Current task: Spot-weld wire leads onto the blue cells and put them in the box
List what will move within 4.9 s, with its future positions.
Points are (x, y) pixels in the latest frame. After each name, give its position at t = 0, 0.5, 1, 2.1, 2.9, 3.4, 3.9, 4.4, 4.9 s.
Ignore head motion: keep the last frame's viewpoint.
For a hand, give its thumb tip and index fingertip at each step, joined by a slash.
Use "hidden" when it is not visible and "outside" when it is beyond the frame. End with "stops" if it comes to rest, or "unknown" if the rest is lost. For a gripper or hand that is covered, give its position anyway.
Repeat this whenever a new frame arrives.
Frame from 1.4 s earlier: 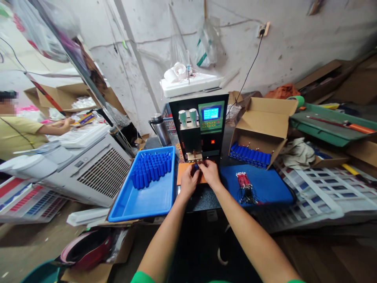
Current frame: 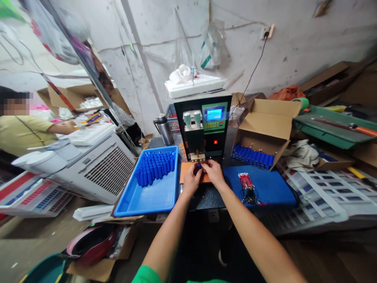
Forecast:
red and black wire lead: (200, 164) (201, 165) (205, 168) (202, 172) (205, 167) (205, 166) (203, 164) (201, 162) (200, 162)
left hand: (201, 168)/(201, 163) (201, 168)/(201, 163) (198, 173)/(199, 172) (200, 174)/(200, 173) (202, 174)/(202, 166) (200, 166)/(200, 163) stops
right hand: (202, 162)/(202, 164) (202, 166)/(204, 170) (205, 165)/(208, 169) (201, 170)/(203, 172) (205, 164)/(208, 169) (206, 163)/(209, 167) (205, 161)/(207, 166) (201, 160)/(202, 164) (200, 160)/(201, 163)

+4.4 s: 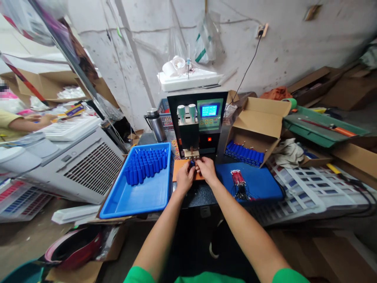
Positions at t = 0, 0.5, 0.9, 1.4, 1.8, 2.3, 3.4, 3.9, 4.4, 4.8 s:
blue battery cell: (191, 164) (191, 165) (191, 164) (190, 165) (189, 166) (208, 169) (230, 144) hidden hidden hidden
red and black wire lead: (195, 161) (194, 161) (194, 160) (193, 161) (193, 162) (210, 168) hidden hidden hidden hidden
red and black wire lead: hidden hidden hidden hidden hidden hidden hidden hidden (237, 172) (239, 163)
left hand: (194, 167)/(194, 160) (193, 166)/(194, 160) (193, 167)/(193, 161) (193, 167)/(193, 162) (196, 167)/(195, 167) (206, 172)/(209, 164) (201, 188)/(206, 183) stops
right hand: (195, 159)/(196, 163) (194, 159)/(195, 162) (193, 160)/(195, 162) (194, 159)/(195, 164) (204, 166)/(204, 165) (208, 170)/(207, 166) (228, 145)/(230, 140) (237, 163)/(234, 165) (233, 167)/(230, 168) (237, 157)/(237, 158)

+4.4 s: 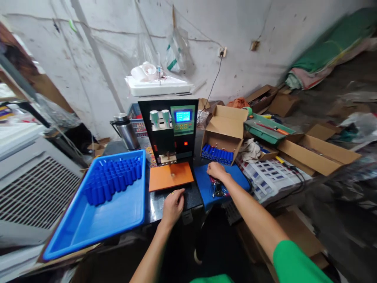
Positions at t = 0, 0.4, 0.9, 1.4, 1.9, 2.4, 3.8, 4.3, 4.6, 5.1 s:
blue battery cell: hidden hidden hidden hidden hidden hidden (97, 203) (95, 206) (102, 195) (164, 177)
red and black wire lead: (211, 175) (212, 167) (208, 161) (212, 155) (193, 173) (185, 177) (182, 181) (180, 175) (181, 176) (183, 174)
left hand: (178, 195)/(182, 190) (179, 194)/(183, 190) (179, 193)/(182, 189) (181, 193)/(183, 188) (194, 180)/(193, 175) (186, 182)/(186, 181) (104, 207)/(103, 191) (102, 205)/(101, 200) (115, 192)/(108, 189) (173, 176)/(169, 172)
right hand: (207, 171)/(205, 172) (209, 160)/(210, 162) (207, 159)/(207, 160) (212, 148)/(214, 150) (195, 158)/(197, 159) (186, 163)/(188, 165) (183, 172)/(186, 173) (181, 169)/(182, 172) (182, 169)/(183, 171) (184, 167)/(185, 171)

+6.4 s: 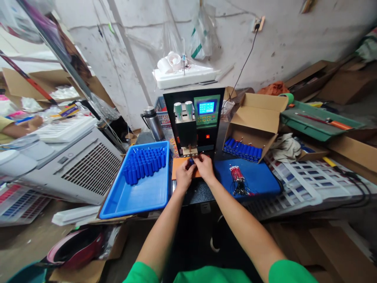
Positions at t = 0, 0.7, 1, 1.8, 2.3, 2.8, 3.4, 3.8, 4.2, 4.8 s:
red and black wire lead: (193, 158) (193, 159) (193, 159) (194, 162) (202, 162) (199, 164) (197, 167) (201, 164) stops
left hand: (195, 165)/(194, 160) (195, 164)/(195, 161) (195, 164)/(195, 161) (196, 164)/(195, 162) (188, 166)/(188, 164) (193, 173)/(193, 173) (197, 168)/(196, 170) (199, 171)/(199, 164) (198, 169)/(196, 161) (196, 163)/(196, 162)
right hand: (194, 157)/(195, 161) (194, 157)/(195, 161) (193, 157)/(195, 161) (195, 160)/(199, 166) (200, 158)/(201, 162) (199, 160)/(201, 165) (196, 166)/(197, 167) (203, 159)/(203, 163) (204, 156)/(205, 160) (201, 156)/(203, 161)

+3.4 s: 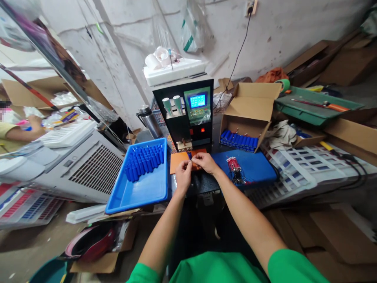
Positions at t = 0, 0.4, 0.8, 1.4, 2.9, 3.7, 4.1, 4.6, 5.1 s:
blue battery cell: (190, 157) (188, 161) (188, 161) (186, 157) (187, 158) (186, 157) (185, 157) (201, 157) (225, 133)
red and black wire lead: (192, 161) (196, 158) (197, 155) (194, 155) (189, 153) (188, 154) (190, 155) (203, 156) hidden
left hand: (192, 161)/(192, 164) (195, 165)/(195, 158) (194, 163)/(191, 155) (191, 157)/(191, 156) (189, 159)/(189, 157) (188, 158)/(189, 155) (190, 158)/(190, 156) (200, 159)/(202, 153) (199, 180)/(205, 176)
right hand: (191, 159)/(193, 161) (197, 152)/(198, 156) (198, 149)/(200, 154) (195, 150)/(198, 155) (187, 152)/(190, 154) (187, 151)/(190, 155) (194, 156)/(194, 152) (200, 157)/(198, 153) (224, 133)/(225, 131)

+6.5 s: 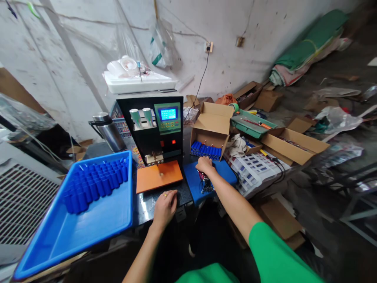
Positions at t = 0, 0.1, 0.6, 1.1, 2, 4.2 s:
red and black wire lead: (201, 171) (200, 171) (201, 155) (175, 175) (165, 183) (158, 168)
left hand: (175, 196)/(178, 191) (175, 196)/(178, 192) (175, 194)/(176, 188) (177, 181)/(177, 181) (79, 222)/(86, 201) unknown
right hand: (198, 165)/(199, 162) (198, 165)/(198, 163) (199, 149)/(201, 154) (177, 165)/(177, 168) (163, 180)/(168, 183) (155, 164)/(159, 166)

